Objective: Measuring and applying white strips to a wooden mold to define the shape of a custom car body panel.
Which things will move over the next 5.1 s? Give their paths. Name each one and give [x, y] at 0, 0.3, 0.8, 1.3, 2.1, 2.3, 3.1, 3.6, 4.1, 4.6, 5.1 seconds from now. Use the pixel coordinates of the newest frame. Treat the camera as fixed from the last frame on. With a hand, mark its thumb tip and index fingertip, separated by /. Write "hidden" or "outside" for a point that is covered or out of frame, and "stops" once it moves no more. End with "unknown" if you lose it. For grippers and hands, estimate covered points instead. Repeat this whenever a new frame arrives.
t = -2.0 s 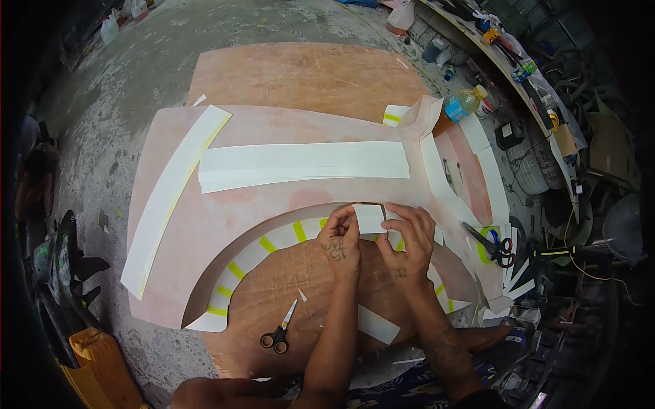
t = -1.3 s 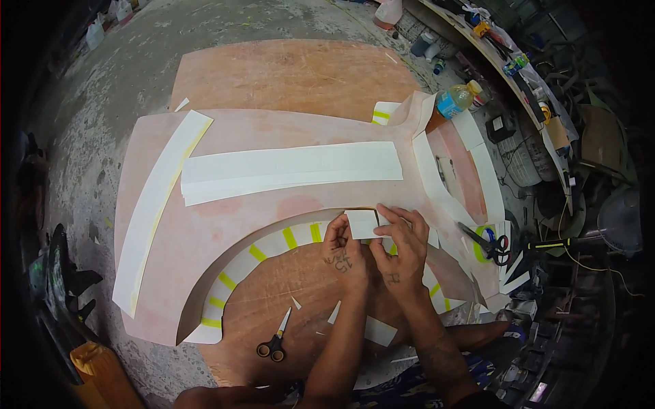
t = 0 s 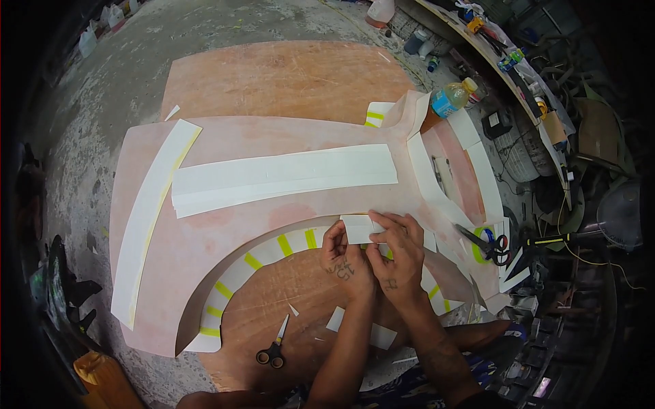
left hand: [353, 233]/[344, 221] [350, 233]/[341, 222] [352, 230]/[343, 222] [351, 231]/[344, 221] [354, 229]/[345, 220] [354, 227]/[345, 219] [352, 225]/[348, 219] [343, 221]/[342, 225] [345, 217]/[346, 225] stops
right hand: [372, 244]/[375, 239] [369, 245]/[373, 241] [371, 244]/[375, 240] [372, 243]/[375, 239] [374, 241]/[374, 222] [375, 239]/[374, 216] [366, 235]/[358, 209] [365, 233]/[357, 208] [375, 233]/[370, 202] [375, 233]/[370, 209] [373, 232]/[366, 208]

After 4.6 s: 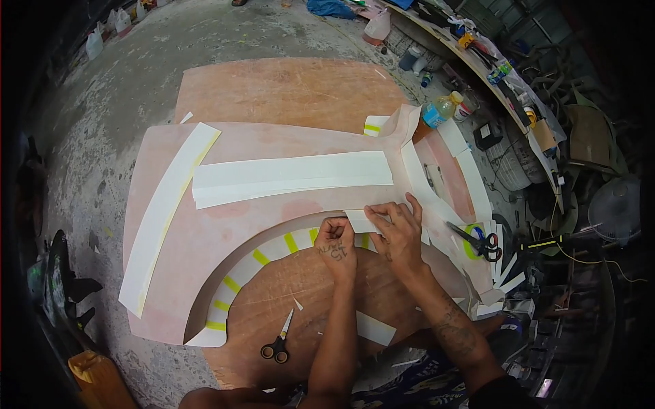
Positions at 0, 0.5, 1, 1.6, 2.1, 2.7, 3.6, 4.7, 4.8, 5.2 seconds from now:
left hand: [351, 219]/[348, 224] [349, 218]/[347, 224] [346, 218]/[345, 225] [351, 218]/[346, 226] [354, 219]/[349, 225] [346, 216]/[343, 224] [345, 212]/[339, 223] [323, 225]/[321, 243] [313, 233]/[311, 250] [271, 325]/[263, 320]
right hand: [374, 231]/[369, 208] [372, 230]/[366, 207] [371, 232]/[365, 208] [374, 230]/[370, 204] [375, 231]/[373, 210] [371, 234]/[368, 208] [365, 230]/[353, 205] [380, 246]/[379, 208] unknown

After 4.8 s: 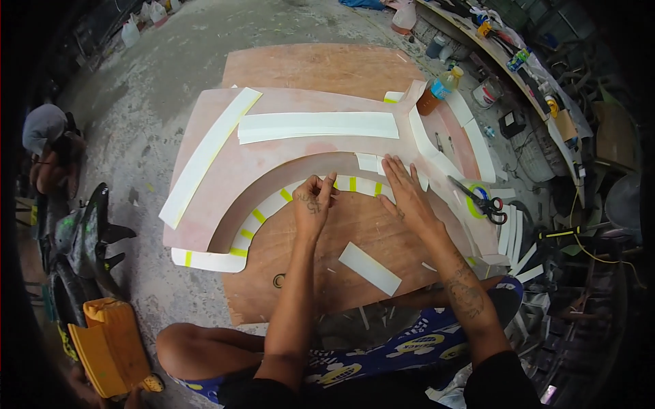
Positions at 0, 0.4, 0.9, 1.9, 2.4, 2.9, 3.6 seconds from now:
small black and yellow scissors: [280, 280] [292, 269] [286, 274] [371, 225] [388, 195] stops
left hand: [331, 174]/[328, 191] [286, 265]/[280, 260] [283, 283]/[273, 273] [366, 233]/[356, 226] [383, 202]/[374, 205] [385, 195]/[377, 201] [389, 196]/[376, 202]

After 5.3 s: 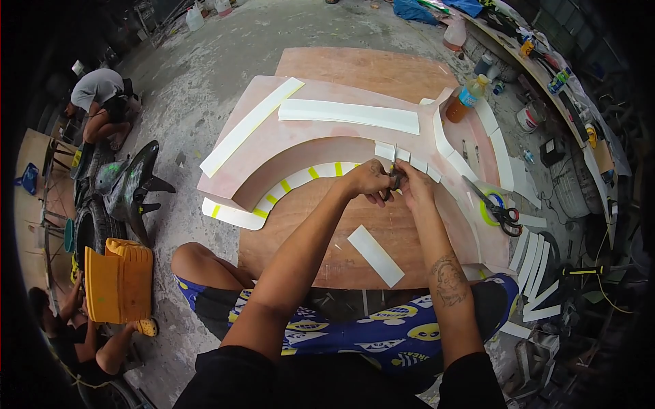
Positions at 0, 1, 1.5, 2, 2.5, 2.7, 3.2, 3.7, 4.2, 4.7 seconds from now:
small black and yellow scissors: [394, 173] [392, 179] [332, 213] [307, 239] stops
left hand: [396, 182]/[394, 188] [397, 187]/[394, 189] [335, 229]/[324, 223] [318, 244]/[312, 236] [393, 158]/[402, 159] [398, 157]/[404, 159] [395, 162]/[403, 165] [392, 170]/[388, 166] [392, 150]/[397, 153] [398, 151]/[398, 151]
right hand: [399, 160]/[398, 161] [398, 161]/[397, 163] [391, 165]/[387, 171] [402, 164]/[407, 148] [404, 153]/[404, 146] [405, 153]/[406, 148] [411, 145]/[411, 144] [400, 157]/[401, 152] [402, 153]/[403, 150] [402, 148]/[404, 144]

